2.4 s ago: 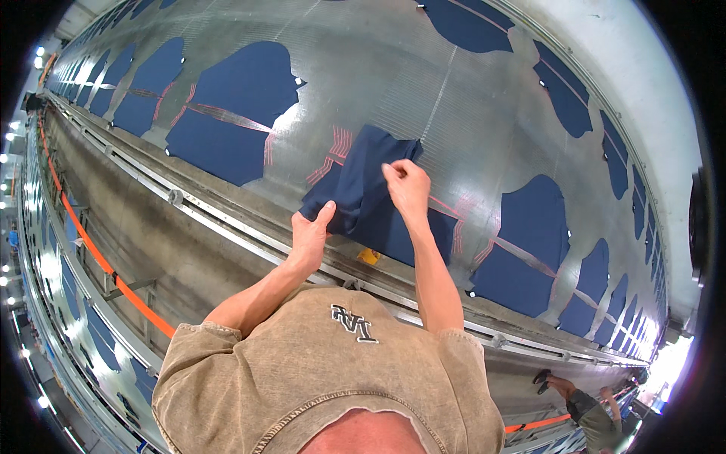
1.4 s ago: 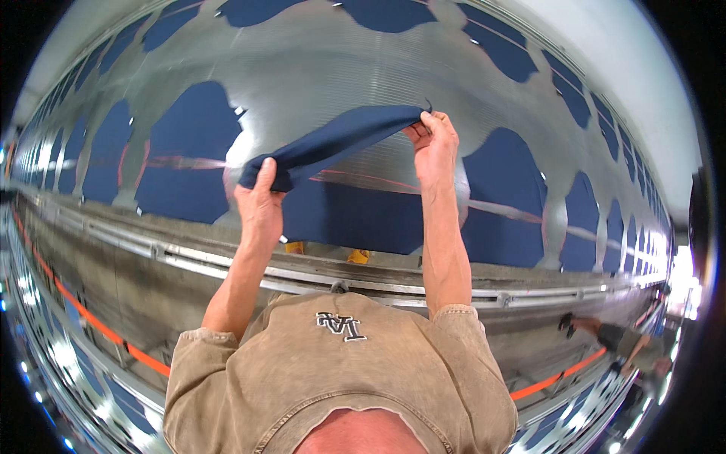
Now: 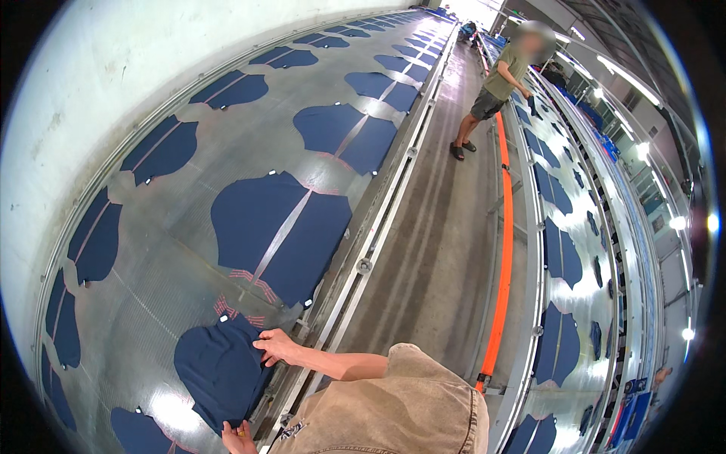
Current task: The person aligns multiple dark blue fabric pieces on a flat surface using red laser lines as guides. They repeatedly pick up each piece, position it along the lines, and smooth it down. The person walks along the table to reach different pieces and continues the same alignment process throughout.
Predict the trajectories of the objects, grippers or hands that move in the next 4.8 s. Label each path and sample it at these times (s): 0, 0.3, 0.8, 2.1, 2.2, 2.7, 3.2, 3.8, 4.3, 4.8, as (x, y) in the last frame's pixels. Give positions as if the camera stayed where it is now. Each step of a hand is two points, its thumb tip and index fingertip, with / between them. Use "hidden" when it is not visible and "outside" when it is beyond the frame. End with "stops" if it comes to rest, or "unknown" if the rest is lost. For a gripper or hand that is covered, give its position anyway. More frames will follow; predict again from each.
dark blue fabric piece with rounded top: (221, 369) (220, 369) (219, 370) (224, 370) (224, 370) (225, 371) (218, 371) (176, 363) (135, 325) (169, 338)
left hand: (227, 421)/(228, 416) (224, 426)/(228, 423) (222, 423)/(231, 422) (232, 429)/(235, 432) (232, 430)/(236, 432) (232, 431)/(235, 432) (221, 431)/(228, 431) (137, 404)/(142, 402) (122, 374)/(125, 375) (171, 392)/(175, 394)
right hand: (254, 342)/(256, 345) (254, 343)/(254, 345) (254, 343)/(254, 344) (265, 342)/(268, 344) (266, 342)/(269, 343) (271, 343)/(273, 341) (272, 332)/(273, 330) (192, 280)/(194, 280) (166, 261)/(169, 261) (212, 295)/(215, 295)

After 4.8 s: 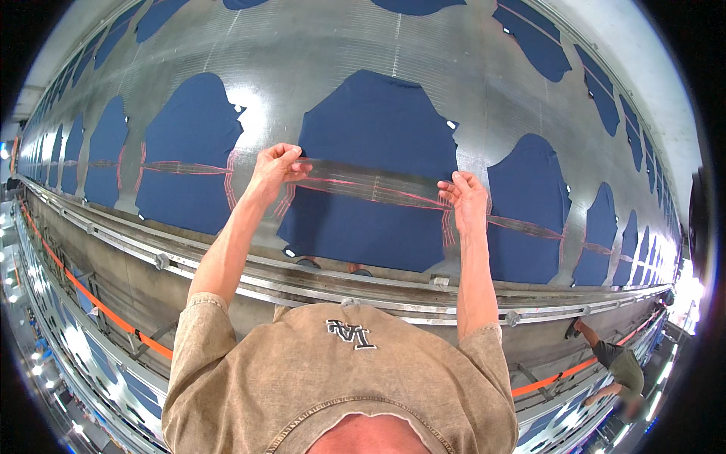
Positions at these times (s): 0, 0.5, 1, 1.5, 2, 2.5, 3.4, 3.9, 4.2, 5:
dark blue fabric piece with rounded top: (377, 127) (376, 136) (404, 55) (386, 108) (380, 128) (378, 138) stops
left hand: (299, 148)/(299, 153) (296, 157)/(297, 162) (302, 28)/(311, 34) (302, 114)/(303, 120) (298, 154)/(296, 162) (297, 165)/(296, 172) (300, 174)/(298, 180) (302, 174)/(297, 180) (304, 176)/(300, 180) (284, 135)/(284, 125)
right hand: (456, 172)/(454, 174) (458, 185)/(456, 186) (504, 73)/(500, 74) (471, 143)/(469, 145) (456, 178)/(454, 181) (452, 192)/(450, 193) (444, 199)/(446, 201) (441, 200)/(445, 200) (443, 201)/(447, 201) (458, 205)/(456, 205)

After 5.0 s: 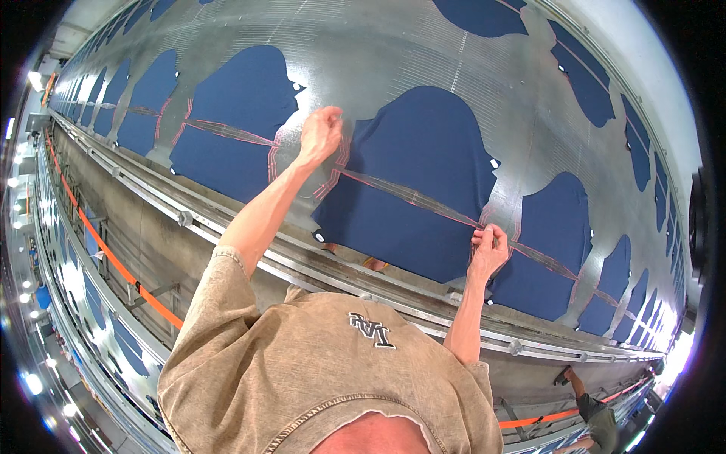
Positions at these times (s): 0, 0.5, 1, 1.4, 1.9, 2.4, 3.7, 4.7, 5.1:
left hand: (337, 121)/(337, 112) (352, 125)/(353, 118) (352, 125)/(352, 119) (352, 125)/(354, 118) (355, 126)/(355, 116) (354, 128)/(357, 119) (350, 116)/(352, 112) (348, 110)/(349, 109) (346, 110)/(348, 109)

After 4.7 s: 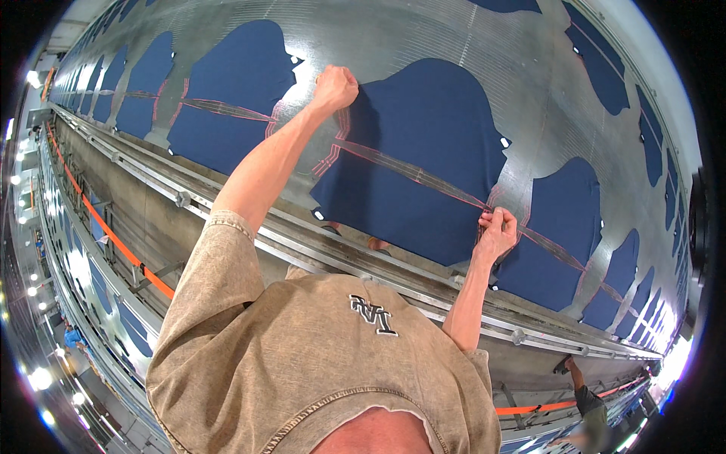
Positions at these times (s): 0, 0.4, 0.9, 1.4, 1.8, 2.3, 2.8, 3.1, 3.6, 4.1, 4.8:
left hand: (350, 84)/(351, 83) (348, 83)/(350, 83) (347, 83)/(347, 83) (310, 84)/(310, 80) (275, 162)/(273, 154) (283, 213)/(283, 201) stops
right hand: (500, 208)/(497, 208) (499, 208)/(497, 208) (497, 208)/(495, 209) (518, 206)/(516, 203) (506, 163)/(509, 166) (502, 160)/(504, 163) (508, 165)/(508, 167) stops

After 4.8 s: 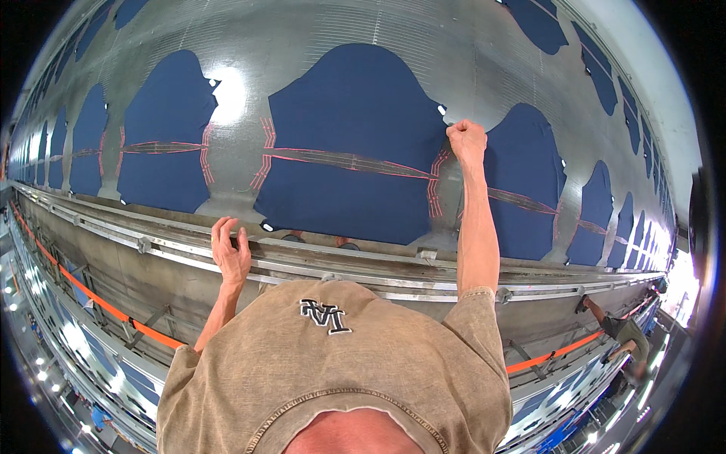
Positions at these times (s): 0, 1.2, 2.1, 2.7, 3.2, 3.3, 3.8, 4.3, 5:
dark blue fabric piece with rounded top: (357, 107) (358, 107) (355, 106) (357, 107) (168, 100) stops
left hand: (241, 231)/(235, 220) (242, 230)/(235, 219) (243, 230)/(236, 219) (244, 230)/(237, 218) (244, 230)/(236, 219) (245, 231)/(237, 219) (247, 229)/(238, 219) (253, 226)/(243, 216) (254, 218)/(242, 210)
right hand: (451, 130)/(452, 131) (451, 128)/(452, 129) (454, 127)/(455, 129) (457, 124)/(460, 126) (370, 162)/(391, 127) (369, 169)/(391, 133) (370, 142)/(394, 111) (287, 113)/(301, 78) (351, 243)/(376, 214)

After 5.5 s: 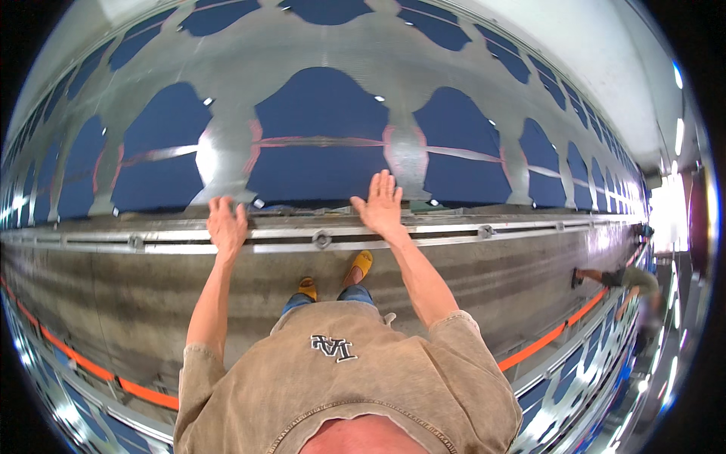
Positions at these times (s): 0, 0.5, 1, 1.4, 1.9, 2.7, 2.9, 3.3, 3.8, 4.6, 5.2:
left hand: (239, 207)/(230, 200) (226, 212)/(220, 206) (221, 218)/(215, 212) (335, 149)/(338, 126) (409, 141)/(403, 117) (539, 267)/(541, 261) (548, 271)/(540, 267) (555, 267)/(550, 262) (544, 254)/(536, 250) (582, 243)/(577, 240) (603, 242)/(597, 241)
right hand: (354, 197)/(379, 174) (470, 167)/(488, 172) (473, 135)/(489, 135) (459, 134)/(476, 129) (516, 239)/(521, 234) (508, 305)/(501, 311) (517, 307)/(508, 312) (504, 322)/(495, 328) (541, 311)/(535, 314) (561, 296)/(556, 299) (593, 271)/(590, 274)

